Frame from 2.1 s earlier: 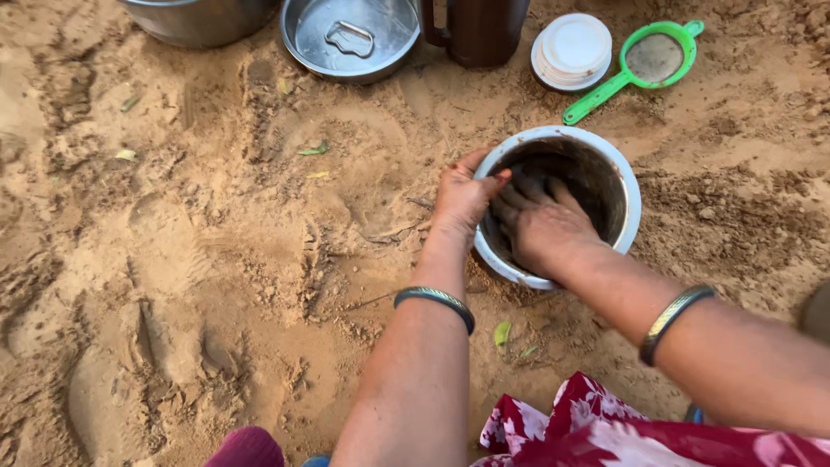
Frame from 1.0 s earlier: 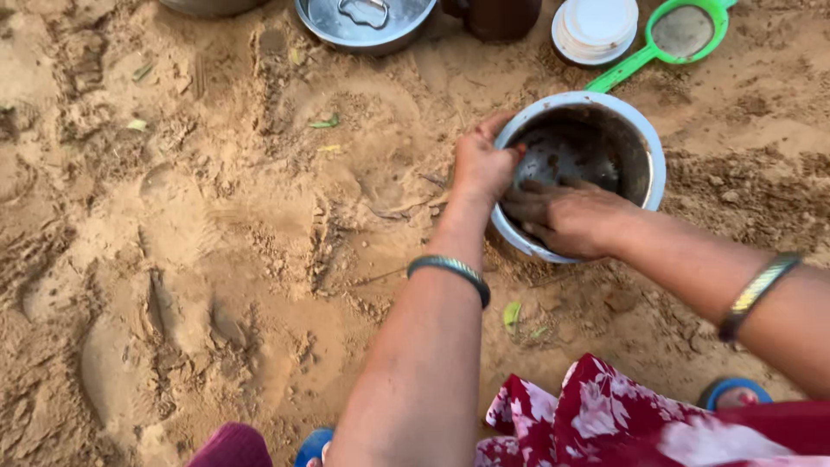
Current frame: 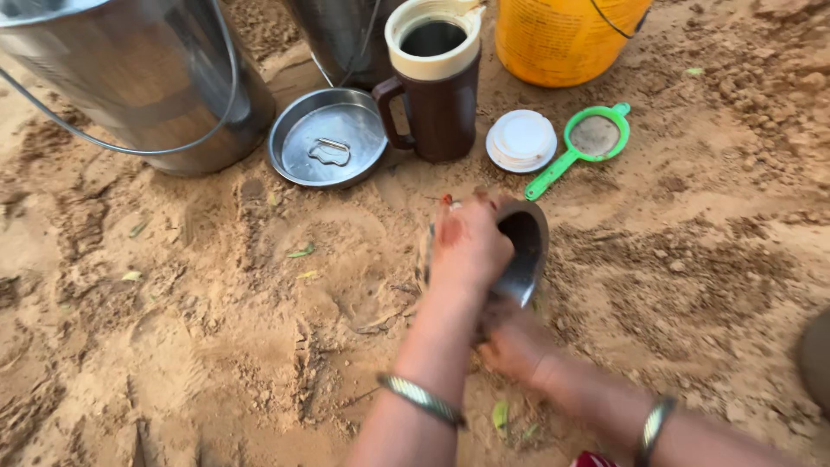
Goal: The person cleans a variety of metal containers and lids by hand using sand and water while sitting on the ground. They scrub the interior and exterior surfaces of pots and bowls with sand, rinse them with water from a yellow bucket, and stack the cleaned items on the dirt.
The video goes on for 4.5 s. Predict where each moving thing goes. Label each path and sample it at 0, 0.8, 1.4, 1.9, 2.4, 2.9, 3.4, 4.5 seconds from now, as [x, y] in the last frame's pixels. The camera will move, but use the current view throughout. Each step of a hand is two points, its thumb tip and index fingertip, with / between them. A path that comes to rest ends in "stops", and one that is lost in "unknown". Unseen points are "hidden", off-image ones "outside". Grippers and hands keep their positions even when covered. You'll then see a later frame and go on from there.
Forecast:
small steel pot: [490, 257] [497, 260] [499, 267] [491, 265] [482, 279] [498, 266] [493, 269] [485, 262]
left hand: [485, 239]/[505, 202] [497, 255]/[526, 217] [481, 241]/[510, 206] [489, 217]/[482, 209] [520, 214]/[518, 211] [528, 220]/[527, 217] [511, 218]/[509, 210] [482, 216]/[478, 209]
right hand: [464, 330]/[458, 304] [513, 313]/[497, 277] [524, 305]/[507, 264] [502, 329]/[489, 294] [523, 283]/[497, 269] [517, 358]/[488, 310] [486, 367]/[470, 321] [456, 299]/[452, 296]

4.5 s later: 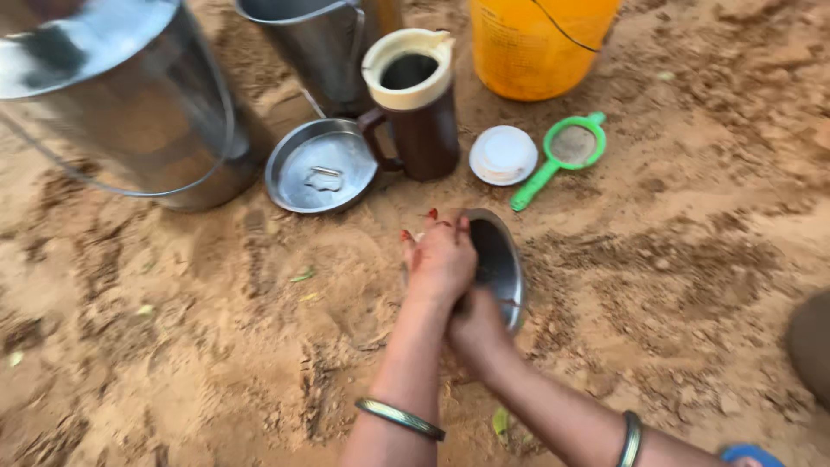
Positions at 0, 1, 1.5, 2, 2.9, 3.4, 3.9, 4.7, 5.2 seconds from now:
small steel pot: [472, 270] [480, 279] [489, 263] [497, 275] [486, 264] [480, 277] [485, 268] [488, 268] [504, 268]
left hand: [464, 225]/[461, 218] [460, 244]/[484, 217] [465, 236]/[487, 206] [475, 239]/[493, 210] [451, 243]/[468, 208] [464, 209]/[467, 208] [449, 218]/[454, 213] [451, 220]/[455, 215] [485, 207]/[485, 205]
right hand: [446, 309]/[443, 306] [518, 288]/[487, 275] [452, 337]/[455, 318] [454, 333]/[466, 337] [446, 305]/[438, 293] [465, 268]/[461, 257] [447, 244]/[453, 250] [471, 253]/[476, 258] [499, 277]/[486, 266]

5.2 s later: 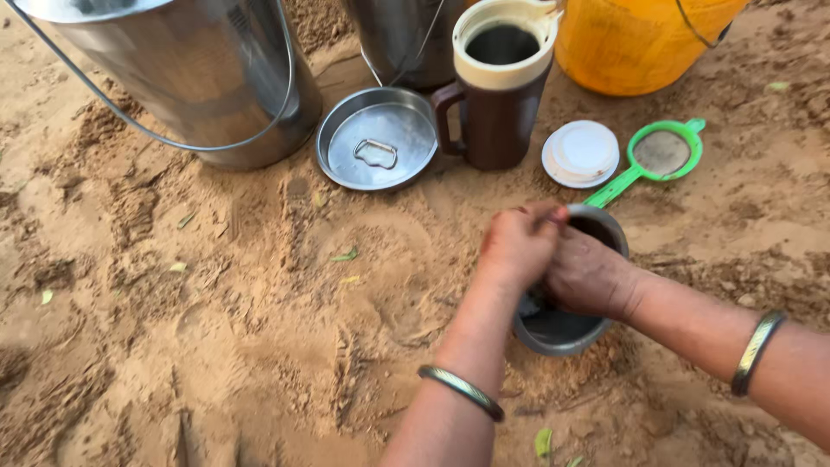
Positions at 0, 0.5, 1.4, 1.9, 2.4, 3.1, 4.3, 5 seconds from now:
small steel pot: [568, 279] [556, 275] [484, 324] [549, 305] [506, 290] [460, 293] [465, 275] [466, 290]
left hand: [567, 210]/[562, 206] [606, 248]/[604, 240] [409, 295]/[456, 300] [571, 320]/[566, 341] [428, 272]/[468, 289] [372, 274]/[433, 281] [375, 291]/[396, 288] [397, 271]/[419, 280]
right hand: [555, 286]/[542, 271] [527, 265]/[519, 259] [493, 397]/[470, 337] [529, 261]/[487, 208] [488, 342]/[462, 267] [460, 352]/[420, 298] [563, 247]/[548, 239] [471, 228]/[461, 205]

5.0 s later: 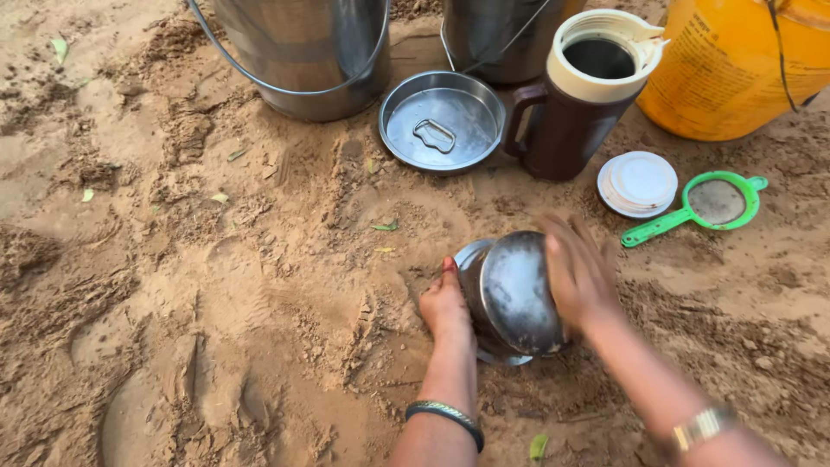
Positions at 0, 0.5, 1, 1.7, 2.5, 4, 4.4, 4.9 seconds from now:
right hand: [544, 237]/[533, 211] [496, 212]/[506, 224] [472, 224]/[479, 217] [500, 207]/[516, 210] [575, 231]/[582, 232] [499, 273]/[513, 230] [590, 238]/[600, 247] [527, 205]/[542, 211]

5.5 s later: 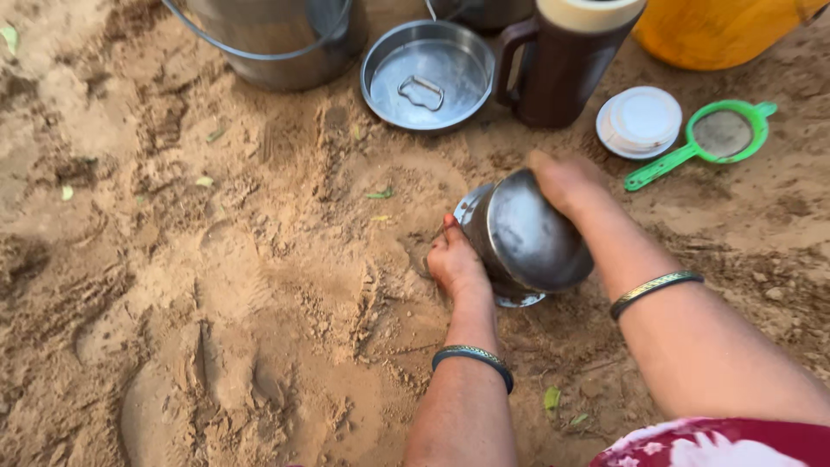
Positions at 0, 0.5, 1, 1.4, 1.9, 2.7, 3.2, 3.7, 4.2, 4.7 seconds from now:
small steel pot: [525, 237] [559, 193] [715, 207] [677, 136] outside outside [758, 145] [369, 178] [347, 194] [350, 184]
large steel pot: hidden hidden hidden outside outside outside [741, 271] [430, 193] [351, 180] [351, 180]
brown jug with cream rim: [571, 58] [571, 58] [571, 58] [571, 58] [571, 58] [571, 58] [571, 58] [571, 58] [571, 58] [586, 96]
left hand: [447, 214]/[462, 230] [482, 166]/[498, 172] [808, 126]/[733, 223] [703, 24]/[710, 39] outside/[758, 209] outside [742, 252]/[794, 251] [375, 261]/[395, 252] [439, 174]/[440, 106] [532, 141]/[540, 70]
right hand: [534, 155]/[549, 173] [557, 299]/[550, 249] [722, 184]/[681, 128] [628, 205]/[693, 97] outside outside [631, 316]/[631, 293] [446, 262]/[439, 249] [580, 40]/outside [607, 145]/[591, 120]

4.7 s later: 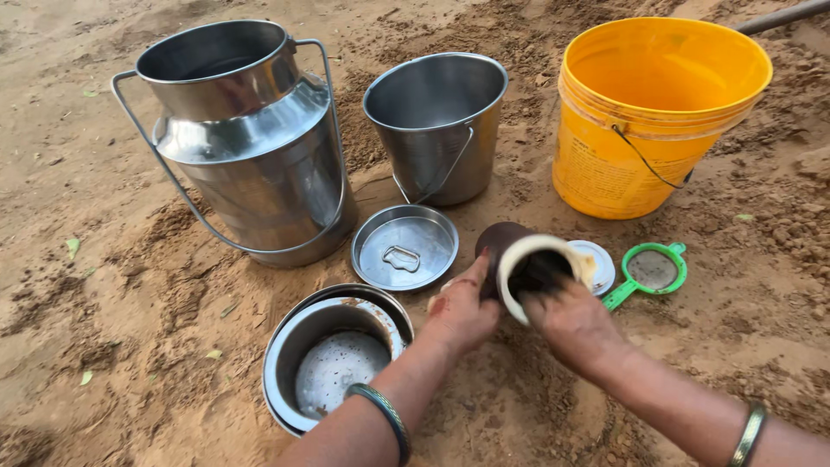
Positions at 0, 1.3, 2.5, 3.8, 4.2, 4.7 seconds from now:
brown jug with cream rim: [525, 270] [523, 219] [522, 221] hidden hidden hidden
yellow plastic bucket: [648, 117] [646, 74] [648, 87] [475, 164] stops
left hand: [486, 314]/[483, 257] [556, 234]/[477, 174] [555, 223]/[474, 177] outside outside outside
right hand: [547, 312]/[529, 294] [755, 37]/outside [778, 53]/[772, 24] outside outside outside

